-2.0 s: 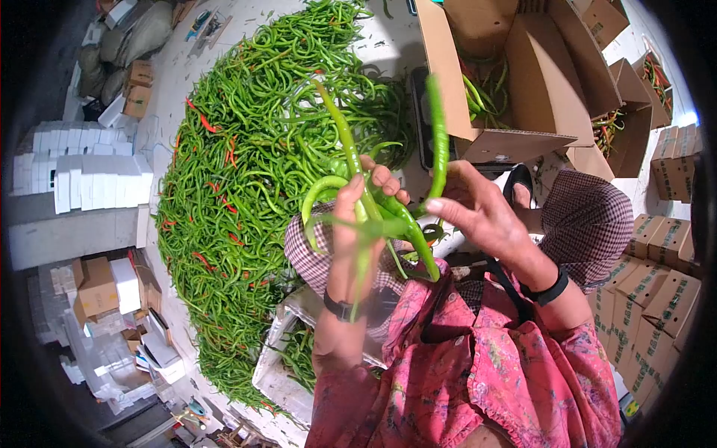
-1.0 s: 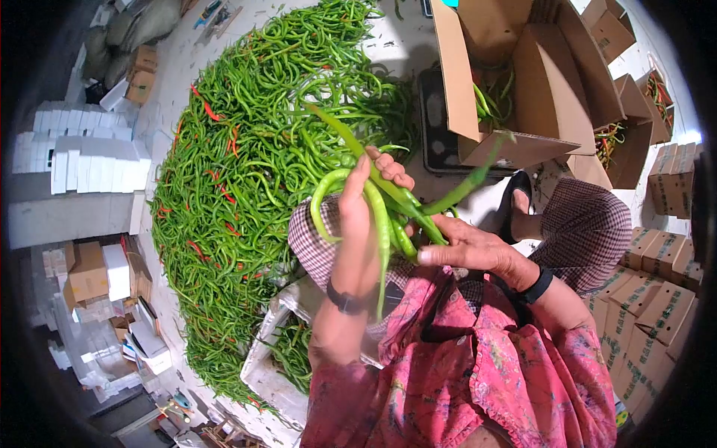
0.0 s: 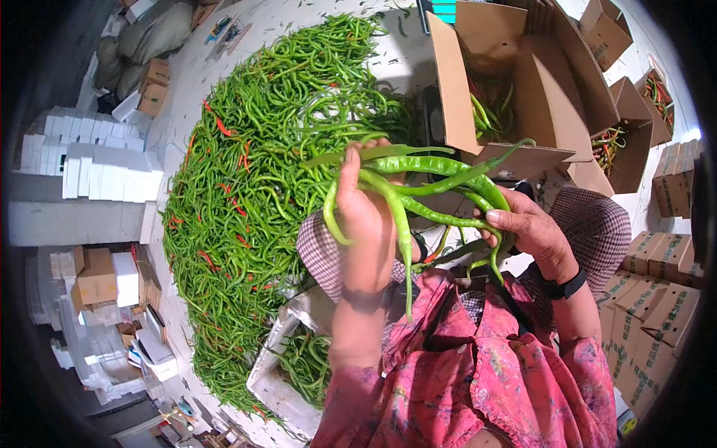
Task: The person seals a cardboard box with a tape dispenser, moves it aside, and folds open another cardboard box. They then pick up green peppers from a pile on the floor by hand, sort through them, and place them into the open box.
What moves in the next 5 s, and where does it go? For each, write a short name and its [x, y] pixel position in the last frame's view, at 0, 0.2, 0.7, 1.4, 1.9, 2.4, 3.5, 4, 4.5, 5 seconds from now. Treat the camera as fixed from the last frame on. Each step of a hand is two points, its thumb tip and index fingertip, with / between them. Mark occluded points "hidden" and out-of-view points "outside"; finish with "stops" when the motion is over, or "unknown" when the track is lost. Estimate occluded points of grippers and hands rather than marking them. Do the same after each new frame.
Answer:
bunch of curved green peppers: [387, 190] [401, 179] [413, 173] [373, 199] [444, 238] [480, 239] [412, 213] [423, 206] [462, 218] [472, 223]
long yellowish pepper: [364, 153] [365, 142] [377, 121] [337, 132] [463, 159] [503, 158] [393, 144] [390, 149] [432, 182] [447, 183]
small bunch of dark green peppers: [470, 179] [480, 181] [487, 183] [546, 186] [562, 174] [522, 150] [477, 110] stops
left hand: [350, 150]/[357, 146] [363, 136]/[368, 132] [366, 109]/[385, 115] [336, 149]/[352, 141] [449, 204]/[466, 192] [516, 223]/[512, 211] [407, 168]/[418, 143] [402, 157]/[420, 151] [446, 183]/[451, 175] [488, 199]/[485, 184]
right hand: [490, 214]/[471, 204] [506, 213]/[490, 200] [531, 206]/[509, 200] [597, 172]/[580, 171] [614, 158]/[600, 151] [589, 169]/[556, 144] [452, 241]/[447, 226] [445, 259]/[431, 234] [532, 237]/[481, 224] [472, 228]/[459, 212]

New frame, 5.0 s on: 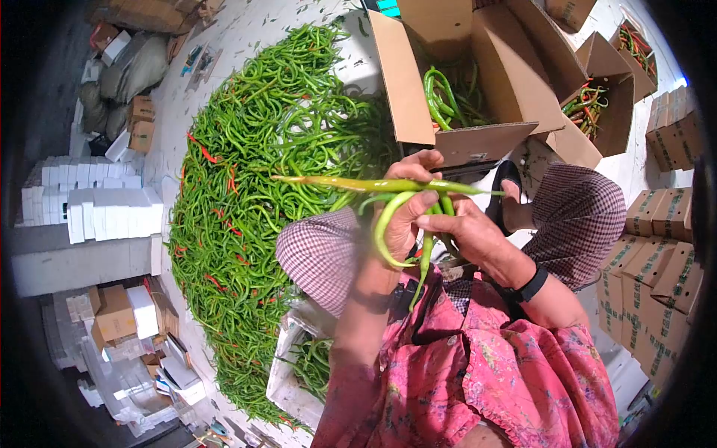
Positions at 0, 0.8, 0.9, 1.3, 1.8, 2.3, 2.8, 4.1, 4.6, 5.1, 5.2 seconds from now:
bunch of curved green peppers: [420, 218] [493, 183] [496, 183] [535, 163] [552, 133] [556, 88] [442, 97] hidden hidden hidden hidden
long yellowish pepper: [383, 185] [373, 211] [371, 212] [359, 221] [247, 278] hidden hidden hidden hidden hidden hidden
left hand: [428, 193]/[425, 178] [393, 213]/[398, 187] [392, 215]/[395, 192] [384, 221]/[389, 199] [256, 282]/[256, 258] [328, 350]/[323, 341] [329, 291]/[324, 284] [312, 193]/[294, 194] [310, 195]/[296, 196] stops
right hand: [422, 224]/[412, 208] [498, 179]/[489, 169] [506, 179]/[496, 170] [552, 169]/[534, 150] [580, 116]/[557, 92] [574, 91]/[548, 61] [469, 121]/[460, 75] [412, 207]/[413, 210] [406, 202]/[407, 206] [403, 207]/[402, 208] [402, 207]/[400, 208]

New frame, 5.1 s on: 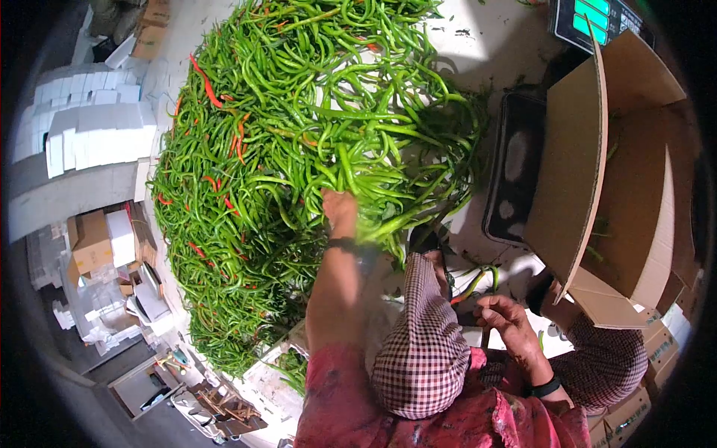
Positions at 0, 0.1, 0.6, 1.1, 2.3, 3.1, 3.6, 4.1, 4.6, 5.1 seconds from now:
large bunch of long green peppers: [342, 177] [338, 181] [273, 179] [217, 201] outside [507, 378] [497, 372] [440, 348] [466, 349] [480, 365]
slender green pepper: hidden hidden hidden hidden hidden hidden [507, 417] [541, 421] [564, 420] [573, 415]
long hooked green pepper: hidden hidden hidden hidden hidden [629, 332] [630, 301] [593, 265] [606, 267] [619, 290]
left hand: [345, 193]/[328, 191] [343, 195]/[329, 191] [280, 209]/[268, 182] [222, 231]/[193, 193] outside/[132, 426] [476, 414]/[491, 366] [480, 393]/[467, 341] [422, 381]/[434, 338] [437, 390]/[452, 342] [448, 408]/[457, 367]
right hand: [485, 313]/[480, 306] [486, 315]/[481, 308] [482, 325]/[476, 319] [483, 338]/[477, 331] [509, 387]/[496, 363] [499, 421]/[515, 390] [509, 420]/[521, 414] [535, 427]/[539, 425] [559, 426]/[567, 424] [568, 420]/[578, 418]

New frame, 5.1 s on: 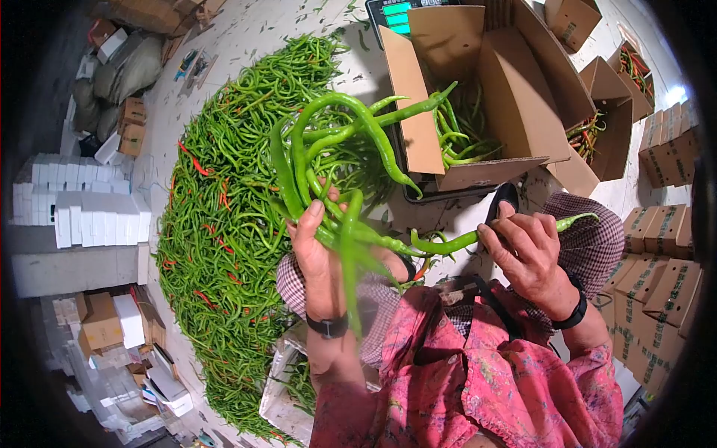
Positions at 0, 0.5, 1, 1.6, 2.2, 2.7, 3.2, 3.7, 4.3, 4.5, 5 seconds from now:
large bunch of long green peppers: [325, 179] [331, 185] [330, 197] [339, 206] [401, 234] [408, 235] [424, 232] [427, 245] [421, 243] [424, 239] [420, 235]
slender green pepper: [487, 233] [481, 193] outside hidden hidden hidden hidden hidden hidden hidden hidden
long hooked green pepper: [353, 105] [352, 103] [335, 119] [394, 131] [483, 196] [491, 199] [493, 191] [483, 188] [510, 173] [513, 193] [509, 261]
curly pale green pepper: hidden hidden hidden hidden [402, 249] [422, 243] [444, 241] [455, 259] [439, 245] [432, 244] hidden
left hand: [316, 205]/[311, 179] [319, 200]/[314, 181] [325, 202]/[310, 181] [329, 241]/[328, 200] [391, 272]/[394, 200] [404, 276]/[401, 188] [411, 275]/[416, 196] [425, 279]/[439, 216] [433, 271]/[437, 202] [435, 264]/[435, 196] [434, 255]/[425, 190]
right hand: [500, 250]/[488, 227] [496, 232]/[489, 205] outside/[233, 437] [557, 146]/[543, 129] [442, 172]/[431, 160] [457, 177]/[454, 175] [470, 178]/[461, 181] [490, 191]/[484, 173] [509, 226]/[493, 198] [507, 237]/[480, 206] [487, 207]/[458, 176]

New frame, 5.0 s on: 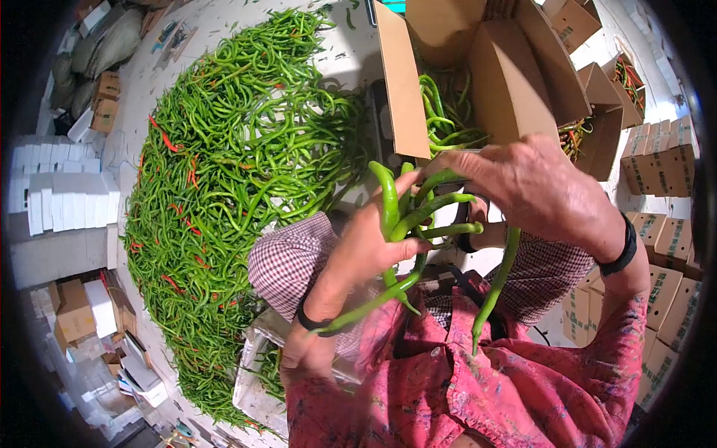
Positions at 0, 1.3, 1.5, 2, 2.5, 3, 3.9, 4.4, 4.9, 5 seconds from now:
large bunch of long green peppers: [409, 224] [349, 202] [347, 209] [359, 217] [350, 214] [344, 208] [366, 221] [372, 211] [384, 205] [385, 207]
long hooked green pepper: [506, 258] [471, 48] hidden hidden hidden hidden hidden hidden hidden hidden
pair of long green peppers: hidden [423, 190] [416, 197] [477, 171] [521, 145] [519, 88] [434, 89] stops
curly pale green pepper: hidden [395, 235] [390, 248] [407, 283] [367, 302] [361, 297] [405, 314] [422, 168] [430, 199] [404, 225]
left hand: [422, 247]/[415, 175] [312, 218]/[326, 146] [312, 218]/[332, 147] [331, 233]/[351, 156] [316, 237]/[325, 155] [313, 228]/[319, 150] [334, 224]/[362, 147] [372, 187]/[360, 143] [352, 221]/[354, 154] [339, 225]/[351, 161]
right hand: [485, 198]/[457, 162] [541, 28]/[536, 12] [490, 174]/[483, 136] [489, 160]/[498, 151] [545, 128]/[545, 134] [541, 70]/[530, 83] [446, 210]/[442, 170] [390, 260]/[387, 205] [397, 278]/[400, 220] [406, 288]/[406, 232]

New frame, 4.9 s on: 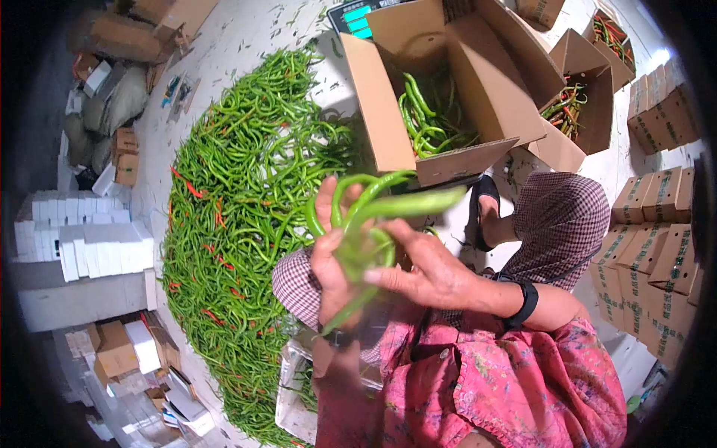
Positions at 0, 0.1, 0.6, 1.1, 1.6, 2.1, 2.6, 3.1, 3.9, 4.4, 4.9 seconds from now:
large bunch of long green peppers: [356, 218] [356, 220] [380, 238] [388, 248] [368, 250] [383, 245] [372, 241] [374, 249] [390, 254] [344, 265] [368, 268]
curly pale green pepper: [398, 207] [375, 233] [364, 243] [335, 265] [400, 268] [430, 204] [447, 202] [419, 195] [424, 214] [440, 89] hidden
left hand: [330, 235]/[329, 182] [322, 240]/[329, 187] [338, 241]/[351, 199] [365, 260]/[380, 243] [364, 236]/[352, 200] [407, 251]/[391, 207] [413, 256]/[410, 242] [378, 233]/[377, 221] [408, 248]/[397, 230] [350, 297]/[303, 236] [386, 272]/[331, 222]
right hand: [372, 278]/[375, 229] [376, 285]/[376, 238] [392, 263]/[384, 232] [370, 260]/[361, 242] [390, 247]/[389, 228] [442, 194]/[417, 200] [463, 200]/[435, 204] [502, 83]/[424, 65] [430, 232]/[424, 208] [471, 122]/[471, 106] [416, 284]/[409, 253]

